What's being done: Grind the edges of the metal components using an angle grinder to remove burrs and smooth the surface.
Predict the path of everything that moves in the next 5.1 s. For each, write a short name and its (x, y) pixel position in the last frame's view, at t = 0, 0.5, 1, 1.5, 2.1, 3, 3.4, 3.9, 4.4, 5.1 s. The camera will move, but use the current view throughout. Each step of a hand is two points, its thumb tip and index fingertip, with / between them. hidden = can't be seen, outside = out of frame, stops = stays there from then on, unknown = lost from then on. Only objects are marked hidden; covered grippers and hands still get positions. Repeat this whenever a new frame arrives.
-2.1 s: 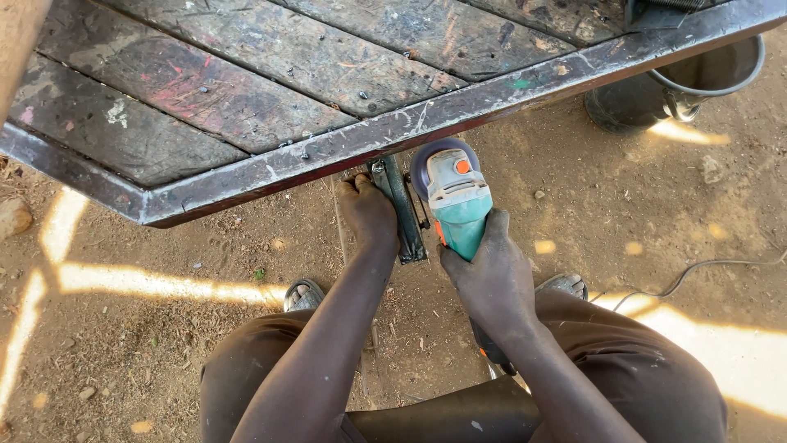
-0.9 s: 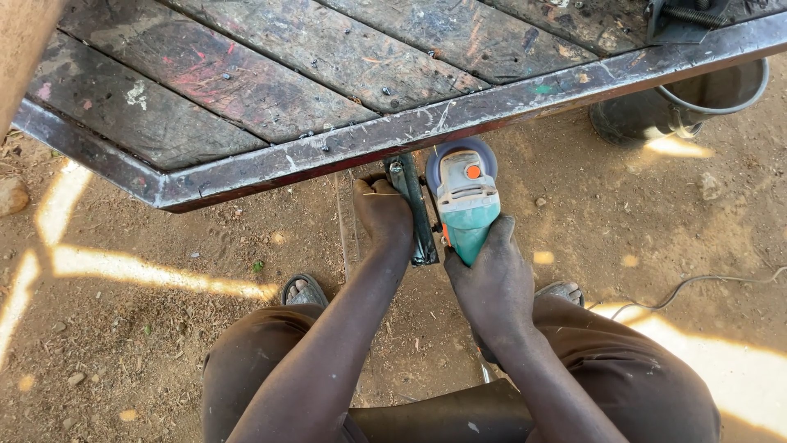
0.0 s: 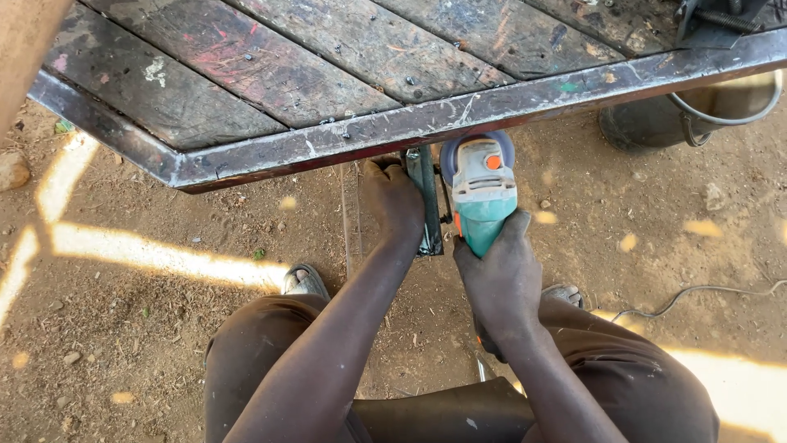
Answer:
left hand: (389, 172)/(396, 166) (381, 169)/(387, 165) (390, 175)/(397, 166) (400, 177)/(408, 170) stops

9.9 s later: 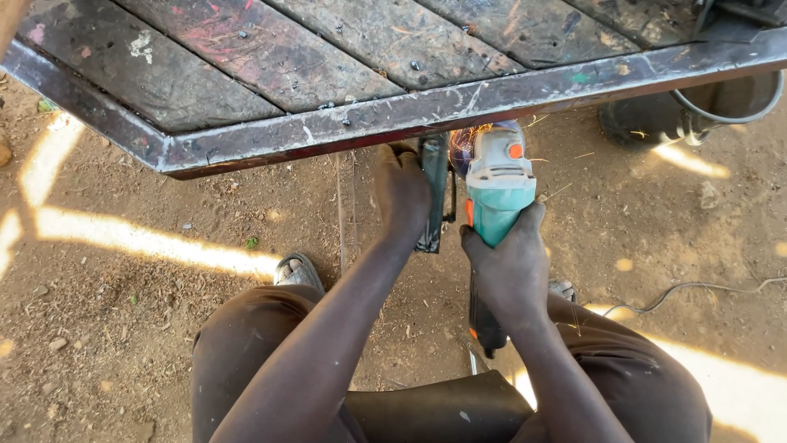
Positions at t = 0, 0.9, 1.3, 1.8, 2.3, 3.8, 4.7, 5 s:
teal angle grinder: (499, 213) (581, 233) (562, 235) (528, 229) (497, 220) (492, 220) (488, 213) (486, 217)
left hand: (407, 163)/(416, 160) (446, 145)/(452, 136) (439, 148)/(446, 142) (391, 168)/(399, 162) (395, 169)/(404, 161) (402, 162)/(412, 157) stops
right hand: (467, 230)/(515, 210) (568, 213)/(572, 204) (556, 214)/(552, 212) (488, 231)/(534, 213) (469, 232)/(511, 218) (460, 233)/(506, 220) stops

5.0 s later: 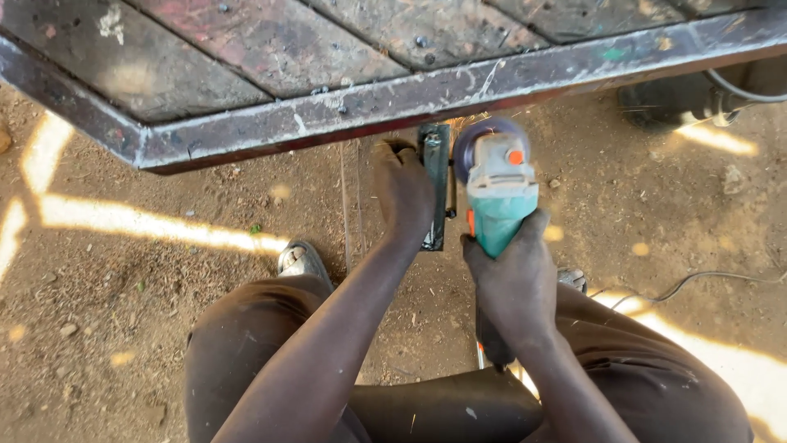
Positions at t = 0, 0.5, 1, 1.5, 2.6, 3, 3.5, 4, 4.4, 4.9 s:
teal angle grinder: (500, 223) (499, 223) (500, 221) (501, 222) (495, 227) (493, 227) (493, 226) (502, 220) (517, 217) (548, 245)
welded metal bracket: (435, 187) (436, 189) (440, 192) (435, 188) (432, 185) (431, 185) (431, 185) (434, 184) (432, 181) (419, 179)
left hand: (409, 156)/(416, 152) (406, 158)/(416, 155) (406, 158)/(417, 157) (403, 158)/(413, 152) (397, 155)/(408, 145) (392, 154)/(405, 145) (395, 155)/(408, 148) (401, 154)/(413, 145) (400, 151)/(410, 139) (385, 148)/(399, 143)
right hand: (467, 239)/(518, 220) (470, 240)/(519, 221) (473, 240)/(521, 218) (476, 240)/(524, 217) (479, 247)/(522, 212) (480, 251)/(521, 214) (478, 246)/(520, 211) (486, 240)/(529, 206) (488, 238)/(537, 214) (550, 230)/(503, 235)

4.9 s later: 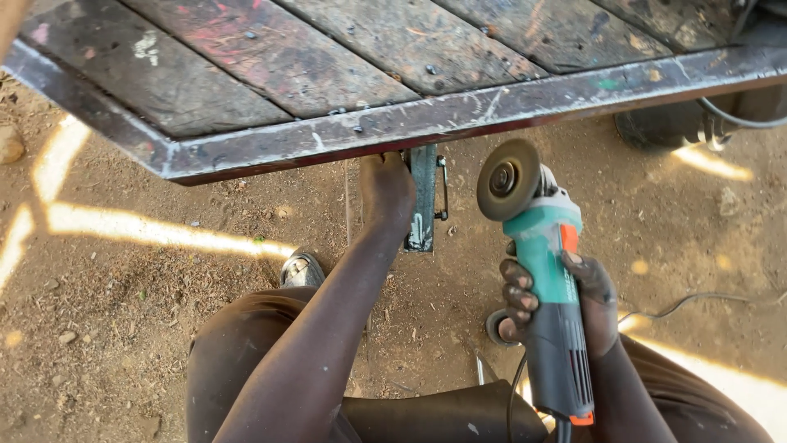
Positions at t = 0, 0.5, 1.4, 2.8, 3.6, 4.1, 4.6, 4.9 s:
teal angle grinder: (547, 265) (509, 264) (526, 263) (557, 258) (565, 256) (548, 267) (526, 279) (559, 267)
welded metal bracket: (422, 198) (424, 201) (421, 197) (450, 198) (428, 182) (424, 173) (430, 177) (449, 191)
left hand: (389, 168)/(402, 163) (400, 170)/(411, 170) (395, 163)/(406, 161) (450, 142)/(448, 164) (404, 138)/(413, 143) (411, 134)/(415, 137) (424, 144)/(418, 147) (453, 173)/(441, 175)
right hand: (549, 250)/(503, 253) (516, 254)/(469, 268) (529, 259)/(497, 259) (539, 247)/(545, 239) (542, 245)/(551, 236) (532, 265)/(535, 244) (521, 279)/(508, 265) (546, 266)/(543, 255)

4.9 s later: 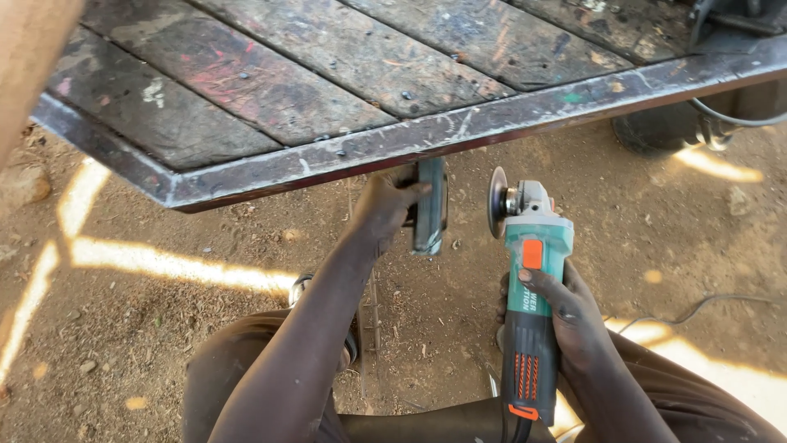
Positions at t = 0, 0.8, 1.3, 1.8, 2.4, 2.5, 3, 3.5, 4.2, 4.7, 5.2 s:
teal angle grinder: (535, 276) (534, 258) (549, 253) (554, 253) (550, 257) (547, 260) (510, 265) (501, 269) (501, 268) (490, 280) (509, 277)
welded metal bracket: (429, 207) (440, 233) (432, 208) (442, 226) (439, 203) (433, 205) (417, 193) (420, 198) (417, 198) (411, 182) (409, 189)
left hand: (431, 189)/(421, 192) (452, 238)/(462, 223) (440, 197)/(447, 190) (443, 192)/(447, 201) (436, 162)/(433, 171) (423, 164)/(416, 172) (387, 159)/(388, 170) (402, 159)/(401, 172) (388, 166)/(385, 166) (372, 164)/(372, 170) (377, 161)/(383, 172)
right hand: (521, 276)/(520, 265) (518, 282)/(553, 250) (515, 274)/(553, 244) (511, 270)/(544, 238) (512, 274)/(546, 243) (510, 279)/(549, 252) (500, 293)/(531, 263) (496, 296)/(522, 255) (495, 301)/(522, 261) (483, 303)/(512, 267) (496, 309)/(514, 264)

